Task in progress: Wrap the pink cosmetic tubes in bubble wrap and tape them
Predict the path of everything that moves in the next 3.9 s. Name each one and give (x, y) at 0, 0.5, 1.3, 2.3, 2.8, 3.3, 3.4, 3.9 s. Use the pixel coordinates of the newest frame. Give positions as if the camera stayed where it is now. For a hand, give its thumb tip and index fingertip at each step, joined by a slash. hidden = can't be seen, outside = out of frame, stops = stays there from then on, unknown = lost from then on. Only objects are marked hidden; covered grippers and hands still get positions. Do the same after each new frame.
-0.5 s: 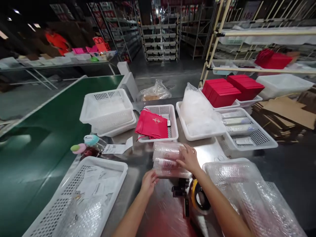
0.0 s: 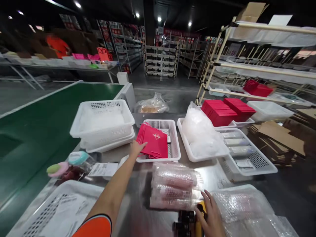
stack of red paper gift bags: (153, 141) (144, 138) (150, 140) stops
bunch of small black boxes: (185, 224) (185, 224) (185, 224) (185, 234) outside outside outside outside
left hand: (146, 143)/(136, 141) (137, 140)/(130, 137) (138, 147)/(134, 139) (180, 236)/(189, 218) (178, 236)/(189, 225) outside/(165, 223) outside/(165, 220) (155, 232)/(154, 216)
right hand: (198, 204)/(201, 191) (183, 159)/(183, 153) (165, 138)/(167, 134) outside outside outside outside outside/(165, 236)

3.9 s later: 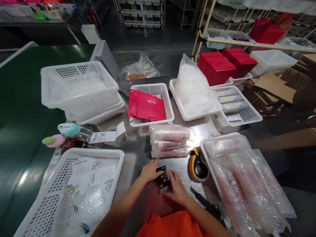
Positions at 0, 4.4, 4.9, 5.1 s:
bubble-wrapped pink tube bundle: (170, 133) (156, 95) (168, 91) (168, 91)
stack of bubble-wrapped pink tubes: (170, 147) (152, 106) (152, 106) (150, 110)
stack of red paper gift bags: (147, 107) (147, 107) (139, 104) (139, 106)
right hand: (168, 192)/(168, 172) (160, 94)/(161, 97) (161, 100)/(164, 100) (163, 100)/(166, 101)

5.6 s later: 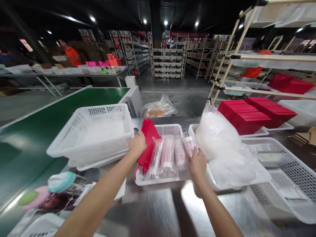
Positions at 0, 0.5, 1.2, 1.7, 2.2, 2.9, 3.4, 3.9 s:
bubble-wrapped pink tube bundle: (191, 149) (184, 147) (173, 156) stops
stack of red paper gift bags: (148, 143) (148, 143) (141, 148) stops
white perforated plastic basket: (163, 155) (163, 155) (163, 155) (160, 165) stops
left hand: (143, 143)/(140, 136) (144, 138)/(143, 131) (159, 189)/(159, 181) (170, 185)/(176, 178) outside outside outside outside
right hand: (189, 158)/(191, 149) (185, 146)/(190, 140) (175, 174)/(183, 160) unknown

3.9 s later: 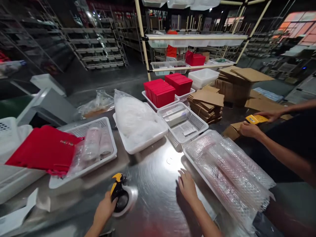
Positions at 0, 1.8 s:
yellow tape dispenser: (120, 196) (93, 210)
left hand: (115, 195)/(113, 197) outside
right hand: (182, 178)/(181, 172) (109, 225)/(114, 217)

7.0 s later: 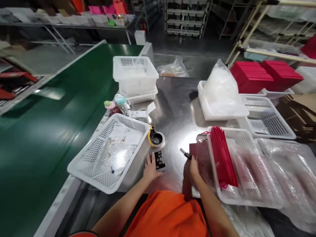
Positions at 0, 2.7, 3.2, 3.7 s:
bunch of small black boxes: (159, 160) (167, 152) (169, 142) (170, 145)
black utility knife: (187, 155) (189, 133) stops
right hand: (191, 155)/(191, 150) (170, 162)/(168, 142) (165, 148)/(169, 132) (170, 151)/(171, 136)

